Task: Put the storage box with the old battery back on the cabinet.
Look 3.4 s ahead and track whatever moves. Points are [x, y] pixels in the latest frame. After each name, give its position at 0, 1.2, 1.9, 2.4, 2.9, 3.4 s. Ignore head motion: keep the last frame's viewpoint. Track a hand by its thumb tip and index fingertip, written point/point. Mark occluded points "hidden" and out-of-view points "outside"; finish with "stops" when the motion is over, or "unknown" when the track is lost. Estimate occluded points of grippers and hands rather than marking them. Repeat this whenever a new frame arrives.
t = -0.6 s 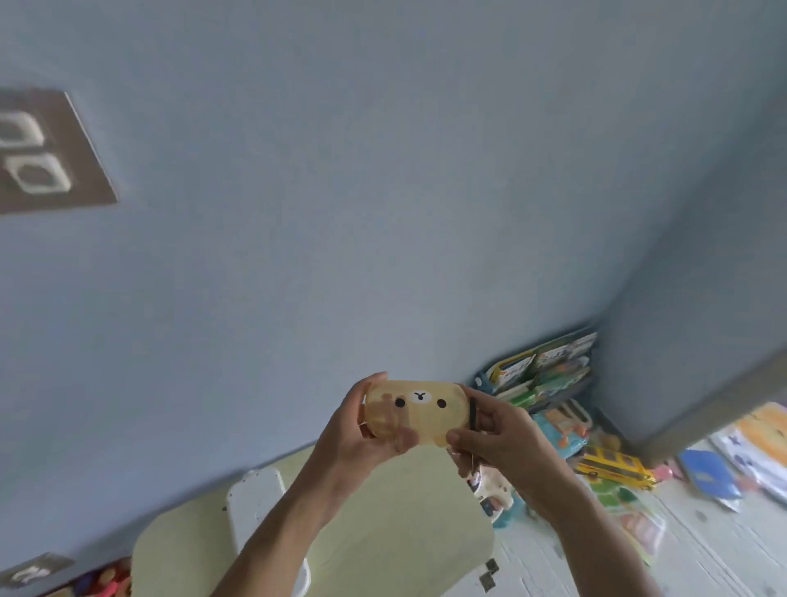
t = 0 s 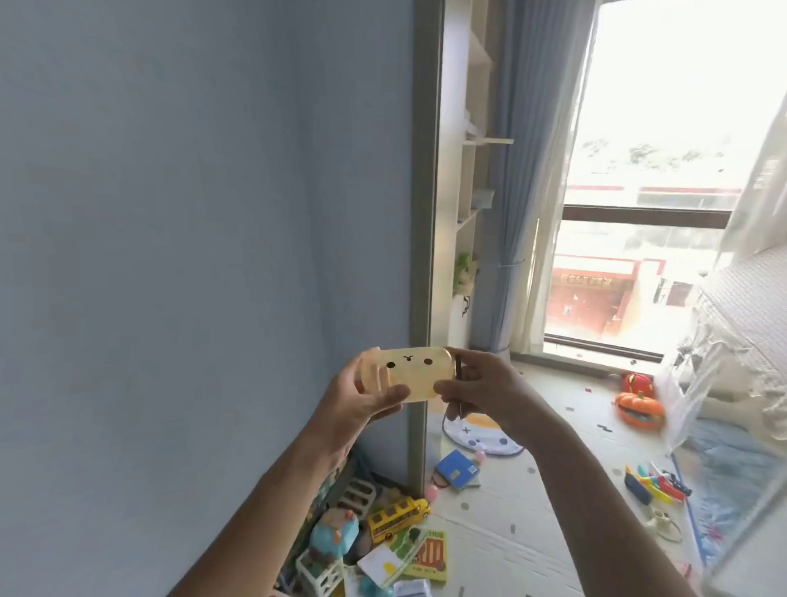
yellow bear-face storage box: [408, 373] [602, 235] [533, 205] [484, 202] [472, 207] [468, 208]
left hand: [410, 392]/[387, 358] [602, 238]/[584, 230] [540, 203]/[518, 203] [491, 201]/[475, 199] [477, 205]/[468, 205] [476, 206]/[469, 204]
right hand: [437, 392]/[432, 359] [613, 240]/[611, 238] [540, 210]/[538, 206] [490, 204]/[486, 204] [477, 209]/[472, 209] [469, 209]/[468, 210]

